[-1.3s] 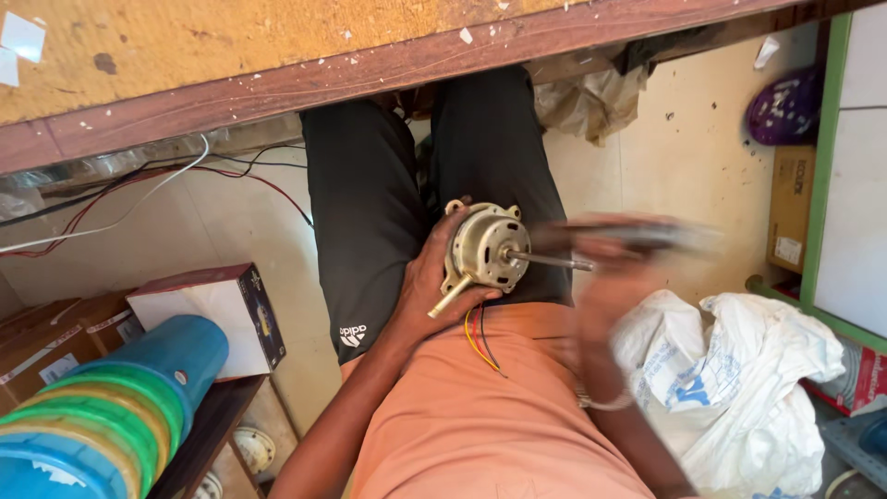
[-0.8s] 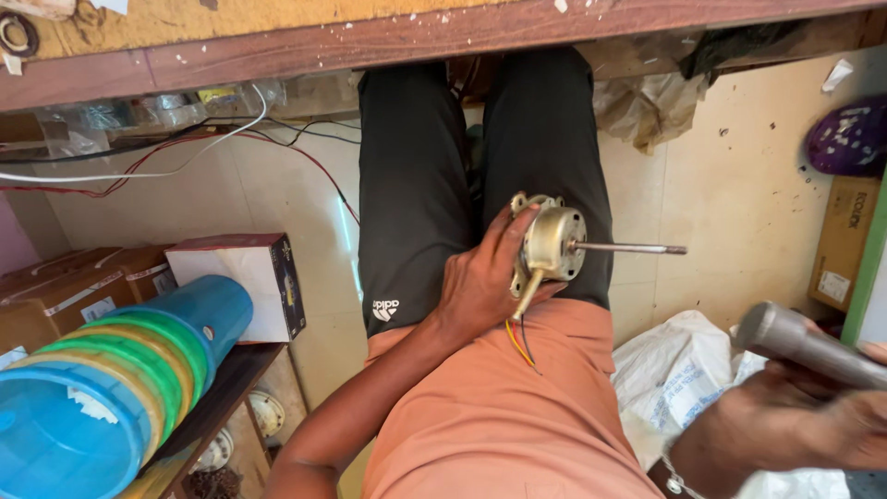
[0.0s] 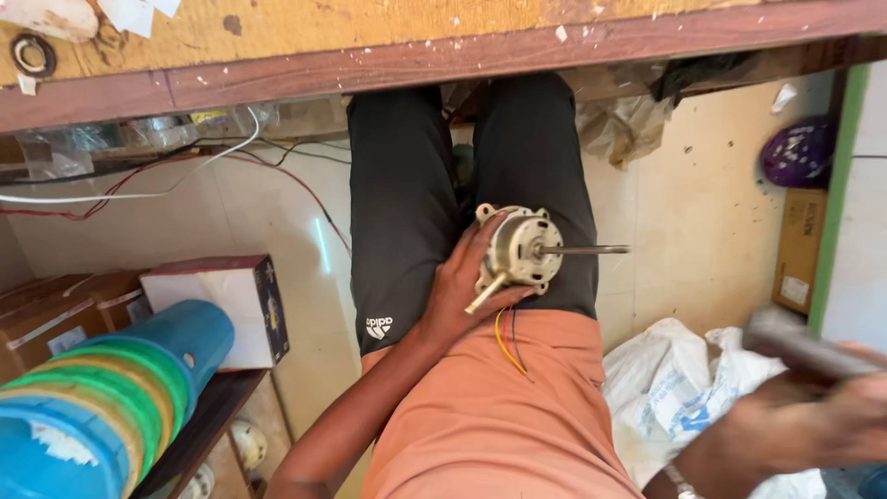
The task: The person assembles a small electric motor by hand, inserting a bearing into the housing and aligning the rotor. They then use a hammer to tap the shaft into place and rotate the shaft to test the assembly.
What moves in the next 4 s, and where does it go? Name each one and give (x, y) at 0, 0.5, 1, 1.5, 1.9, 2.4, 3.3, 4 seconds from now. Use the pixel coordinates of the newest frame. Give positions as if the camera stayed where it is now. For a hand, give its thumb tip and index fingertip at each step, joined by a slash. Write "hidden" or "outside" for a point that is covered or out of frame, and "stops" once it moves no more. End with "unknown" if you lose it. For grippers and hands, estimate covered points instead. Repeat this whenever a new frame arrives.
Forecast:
small metal electric motor: (523, 251) (437, 230) (401, 230) (579, 183) (582, 239) (594, 273) (579, 287) (513, 234)
large steel bolt used as a hammer: (820, 355) outside outside stops
left hand: (526, 293)/(500, 221) (398, 264)/(429, 230) (377, 293)/(417, 215) (578, 299)/(519, 170) (535, 313)/(479, 162) (607, 342)/(557, 197) (493, 209)/(579, 187) (389, 279)/(423, 156)
right hand: (862, 375)/(866, 365) (650, 30)/outside (594, 68)/(592, 42) (671, 191)/(576, 142) (689, 283)/(609, 146) (691, 298)/(627, 195) (651, 323)/(622, 227) (569, 170)/(492, 176)

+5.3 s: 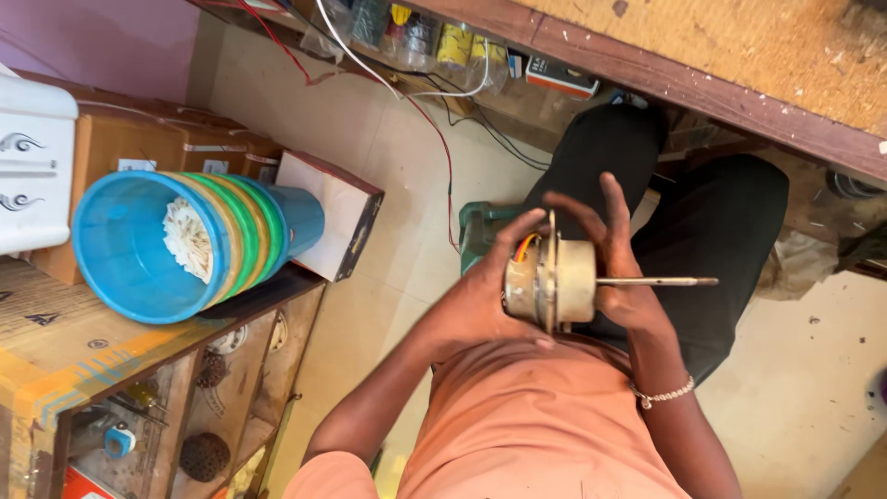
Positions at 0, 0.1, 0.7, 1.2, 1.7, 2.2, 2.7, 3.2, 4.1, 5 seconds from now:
small metal electric motor: (550, 281) (541, 284) (558, 301) (566, 327) (527, 317) (517, 325) (535, 331) (531, 332) (531, 337) (541, 342)
large steel bolt used as a hammer: outside outside outside outside outside (750, 412) (604, 302) (651, 343) hidden hidden
left hand: (547, 351)/(533, 214) (533, 348)/(530, 214) (553, 371)/(567, 256) (561, 380)/(587, 284) (541, 370)/(544, 277) (532, 372)/(513, 289) (539, 383)/(543, 310) (537, 386)/(530, 310) (533, 408)/(545, 318) (534, 408)/(520, 289)
right hand: (611, 300)/(609, 178) (593, 315)/(618, 181) (598, 285)/(599, 205) (608, 331)/(612, 237) (837, 207)/(855, 155) (664, 343)/(658, 296) (625, 366)/(624, 317) (636, 362)/(647, 321) unknown

